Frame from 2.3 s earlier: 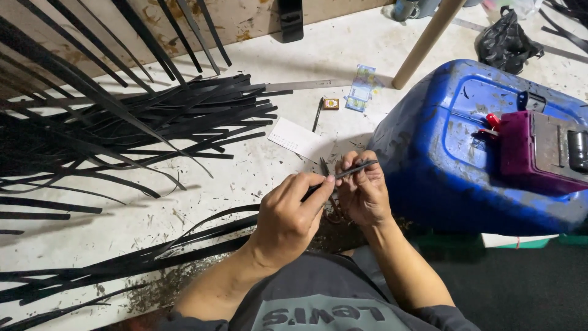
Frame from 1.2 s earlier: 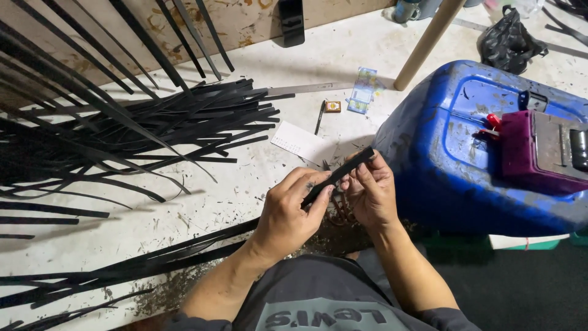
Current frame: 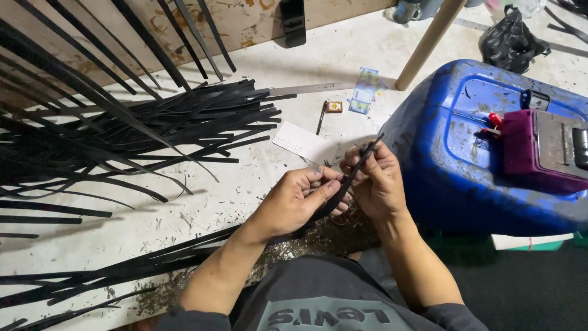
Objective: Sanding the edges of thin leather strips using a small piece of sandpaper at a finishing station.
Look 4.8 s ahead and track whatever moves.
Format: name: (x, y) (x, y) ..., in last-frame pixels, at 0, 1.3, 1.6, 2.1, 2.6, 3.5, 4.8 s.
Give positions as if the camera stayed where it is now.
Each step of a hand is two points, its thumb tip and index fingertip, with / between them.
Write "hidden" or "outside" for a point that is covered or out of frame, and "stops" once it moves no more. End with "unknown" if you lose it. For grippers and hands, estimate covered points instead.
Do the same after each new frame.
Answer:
thin black leather strip: (340, 193) (300, 172) (294, 174) (295, 181) (292, 179) (294, 186) (297, 190)
small roll of reddish-brown sandpaper: hidden hidden (356, 158) (322, 150) (329, 150) (319, 143) (317, 157)
left hand: (339, 184)/(350, 182) (300, 158)/(312, 145) (293, 163)/(306, 150) (291, 175)/(304, 160) (288, 175)/(301, 161) (291, 176)/(306, 163) (294, 182)/(308, 177)
right hand: (365, 151)/(363, 153) (303, 210)/(306, 202) (358, 172)/(364, 148) (326, 168)/(318, 153) (332, 159)/(329, 143) (326, 153)/(317, 142) (316, 170)/(310, 158)

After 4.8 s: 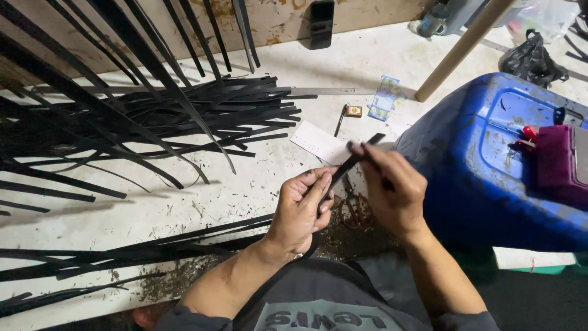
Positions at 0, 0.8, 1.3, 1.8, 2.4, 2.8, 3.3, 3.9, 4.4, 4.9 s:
thin black leather strip: (330, 184) (333, 177) (333, 176) (329, 181) (323, 183) (328, 174) (328, 180) (328, 177) (329, 176) (323, 171)
small roll of reddish-brown sandpaper: (358, 152) (359, 137) (362, 131) (334, 167) (332, 166) (356, 131) (344, 144) (351, 132) (357, 134) (366, 128)
left hand: (328, 175)/(341, 172) (327, 177)/(337, 171) (328, 171)/(340, 162) (325, 172)/(339, 168) (320, 173)/(332, 159) (321, 172)/(333, 161) (328, 169)/(339, 158) (325, 172)/(336, 161) (322, 168)/(332, 152) (316, 171)/(328, 156)
right hand: (355, 164)/(352, 152) (360, 152)/(361, 137) (357, 149)/(355, 142) (346, 171)/(351, 158) (358, 163)/(359, 150) (356, 152)/(353, 140) (354, 156)/(353, 146) (349, 148)/(344, 140) (366, 146)/(366, 136) (372, 141)/(375, 128)

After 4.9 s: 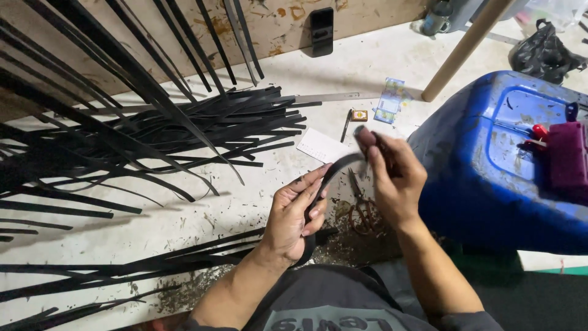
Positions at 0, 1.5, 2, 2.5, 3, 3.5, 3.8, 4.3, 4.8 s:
thin black leather strip: (324, 183) (329, 189) (331, 191) (329, 192) (329, 190) (332, 186) (326, 185) (325, 196) (331, 186)
small roll of reddish-brown sandpaper: (365, 139) (344, 149) (349, 149) (345, 150) (355, 143) (380, 117) (381, 136) (332, 175) (356, 153)
left hand: (317, 184)/(329, 168) (327, 181)/(340, 173) (330, 180)/(340, 169) (327, 184)/(338, 175) (328, 178)/(339, 170) (325, 183)/(337, 170) (322, 176)/(335, 165) (326, 182)/(335, 173) (327, 181)/(339, 171)
right hand: (371, 152)/(373, 139) (352, 159)/(355, 152) (361, 155)/(363, 145) (347, 162)/(352, 156) (362, 156)/(365, 150) (387, 131)/(393, 121) (386, 148)/(392, 132) (342, 180)/(347, 168) (362, 162)/(362, 153)

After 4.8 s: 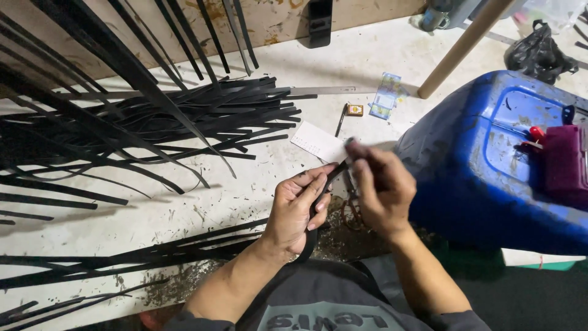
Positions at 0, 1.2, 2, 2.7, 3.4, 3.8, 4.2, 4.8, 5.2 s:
thin black leather strip: (327, 183) (329, 185) (334, 186) (334, 182) (331, 187) (323, 202) (325, 192) (332, 182) (336, 183)
small roll of reddish-brown sandpaper: (355, 150) (352, 147) (354, 142) (374, 130) (369, 138) (331, 178) (351, 154) (386, 137) (386, 135)
right hand: (360, 160)/(361, 150) (359, 151)/(365, 139) (356, 146)/(355, 136) (375, 139)/(378, 132) (370, 146)/(369, 143) (341, 176)/(343, 168) (350, 160)/(351, 154) (392, 148)/(394, 141) (390, 146)/(398, 139)

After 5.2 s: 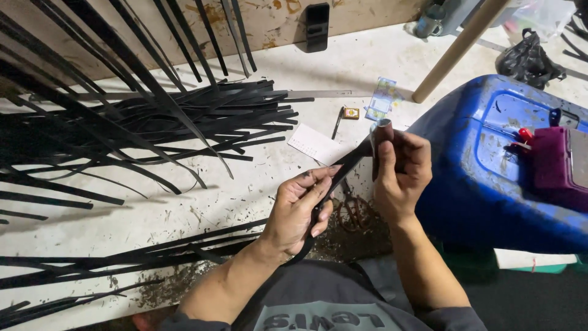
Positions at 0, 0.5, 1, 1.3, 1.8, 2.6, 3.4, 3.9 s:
thin black leather strip: (334, 181) (320, 205) (329, 185) (332, 185) (326, 189) (322, 193) (327, 189) (322, 200)
small roll of reddish-brown sandpaper: (383, 134) (324, 182) (367, 155) (378, 131) (346, 151) (332, 162) (353, 154) (330, 170)
left hand: (329, 176)/(342, 167) (328, 183)/(338, 177) (329, 175)/(342, 169) (327, 180)/(339, 171) (328, 180)/(340, 174) (322, 182)/(334, 176) (326, 177)/(339, 170) (325, 182)/(336, 177)
right hand: (387, 145)/(394, 139) (335, 176)/(344, 169) (377, 162)/(381, 153) (380, 147)/(389, 142) (347, 160)/(352, 152) (345, 163)/(352, 157) (360, 163)/(365, 156) (335, 173)/(344, 167)

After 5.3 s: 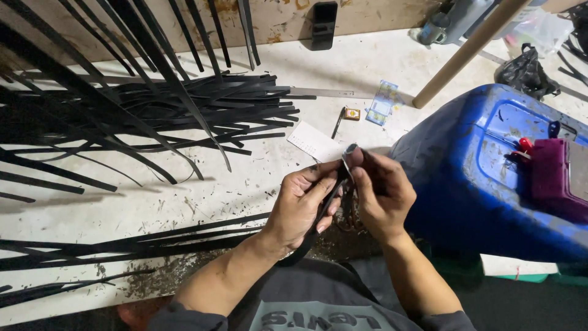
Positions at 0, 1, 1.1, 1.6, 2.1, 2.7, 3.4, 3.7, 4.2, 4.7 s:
small roll of reddish-brown sandpaper: (354, 157) (342, 165) (373, 132) (364, 149) (357, 149) (360, 153) (398, 148) (356, 169) (359, 153) (353, 150)
right hand: (360, 171)/(373, 156) (349, 162)/(360, 159) (369, 145)/(379, 142) (368, 157)/(381, 150) (358, 159)/(367, 158) (363, 161)/(377, 156) (395, 159)/(406, 156) (359, 171)/(369, 160) (359, 159)/(363, 148) (351, 159)/(354, 149)

